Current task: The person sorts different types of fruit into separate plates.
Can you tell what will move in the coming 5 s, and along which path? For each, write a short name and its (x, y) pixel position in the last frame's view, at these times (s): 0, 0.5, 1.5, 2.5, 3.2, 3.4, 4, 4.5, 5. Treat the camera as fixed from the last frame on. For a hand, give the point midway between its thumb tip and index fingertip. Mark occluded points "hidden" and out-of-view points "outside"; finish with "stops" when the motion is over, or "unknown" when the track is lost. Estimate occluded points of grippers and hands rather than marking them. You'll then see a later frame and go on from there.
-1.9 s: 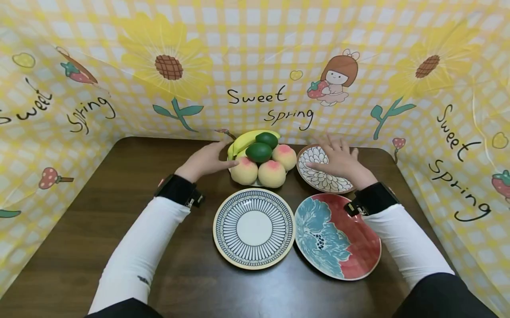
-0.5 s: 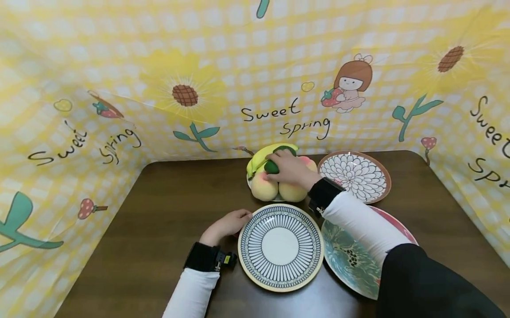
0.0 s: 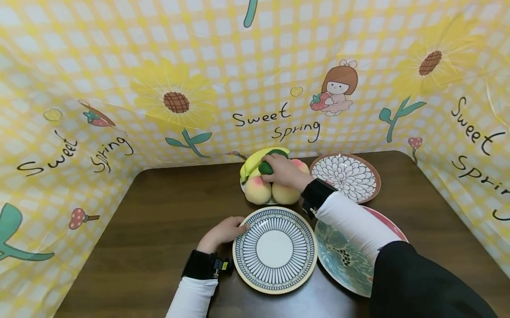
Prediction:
green avocado: (269, 167) (275, 172) (275, 224) (276, 231) (279, 230) (278, 230) (282, 227) stops
right hand: (254, 170) (264, 172) (262, 224) (263, 232) (265, 233) (265, 234) (257, 210) (253, 157) (257, 157)

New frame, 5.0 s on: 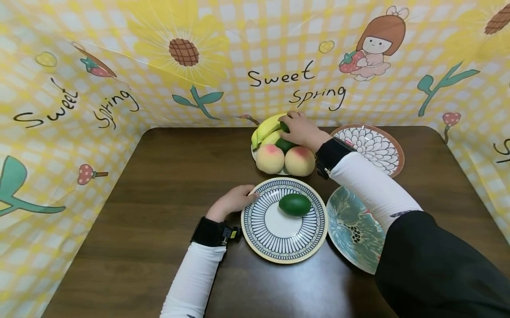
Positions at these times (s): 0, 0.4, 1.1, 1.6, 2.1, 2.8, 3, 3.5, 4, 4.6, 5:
green avocado: (286, 126) (286, 124) (287, 121) (289, 127) (290, 145) (301, 186) (305, 202) (310, 219) (309, 232) (306, 230) (304, 221)
right hand: (271, 127) (272, 126) (274, 122) (273, 128) (275, 145) (284, 187) (288, 200) (294, 221) (294, 232) (292, 232) (277, 173)

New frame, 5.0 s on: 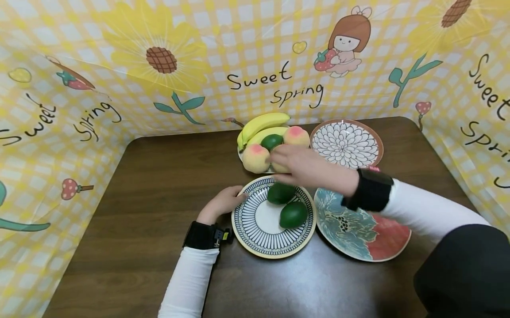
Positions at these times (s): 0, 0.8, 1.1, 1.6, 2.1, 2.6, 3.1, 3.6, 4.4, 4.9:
green avocado: (272, 141) (272, 141) (265, 141) (264, 141) (266, 136) (274, 131) (290, 170) (286, 221) (270, 225) (272, 227)
right hand: (261, 171) (258, 141) (258, 145) (257, 146) (259, 140) (264, 135) (278, 172) (272, 220) (259, 226) (357, 179)

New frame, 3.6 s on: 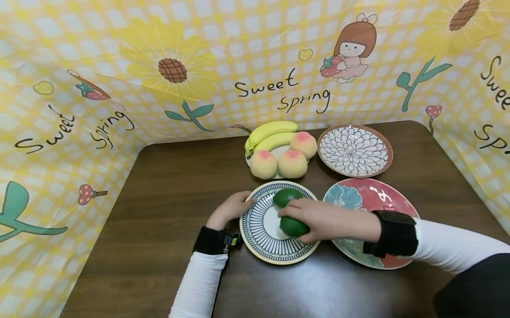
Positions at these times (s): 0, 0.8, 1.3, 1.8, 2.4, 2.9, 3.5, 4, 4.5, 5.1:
green avocado: (294, 225) (278, 230) stops
yellow-pink peach: (264, 164) (264, 164) (264, 164) (264, 164) (264, 164) (265, 167) (265, 167) (261, 165) (268, 156) (314, 161)
left hand: (249, 199) (248, 201) (249, 200) (248, 200) (258, 160) (265, 164) (265, 168) (260, 166) (268, 158) (315, 163)
right hand: (280, 225) (266, 231) (366, 184) unknown

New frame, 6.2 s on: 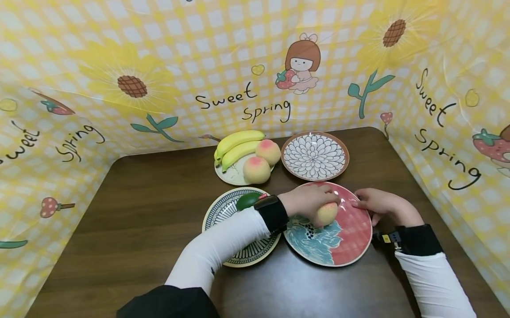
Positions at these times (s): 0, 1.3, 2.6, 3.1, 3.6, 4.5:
yellow-pink peach: (257, 170) (257, 170) (257, 170) (262, 169) (262, 171) (278, 178)
left hand: (322, 216) (330, 216) (260, 162) (261, 170) (261, 173) (278, 182)

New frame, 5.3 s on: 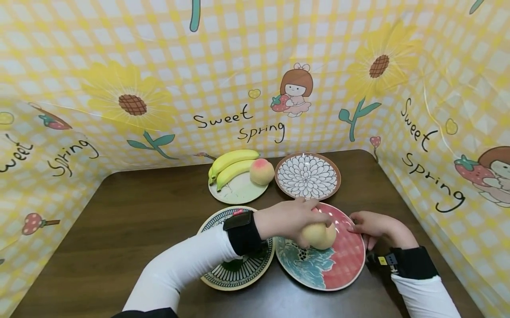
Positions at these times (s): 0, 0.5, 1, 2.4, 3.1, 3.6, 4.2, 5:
yellow-pink peach: (313, 233) (299, 233) (298, 252) (310, 241) (306, 236) stops
left hand: (308, 235) (295, 237) (296, 255) (309, 245) (311, 231) (288, 168) (281, 168) (263, 172)

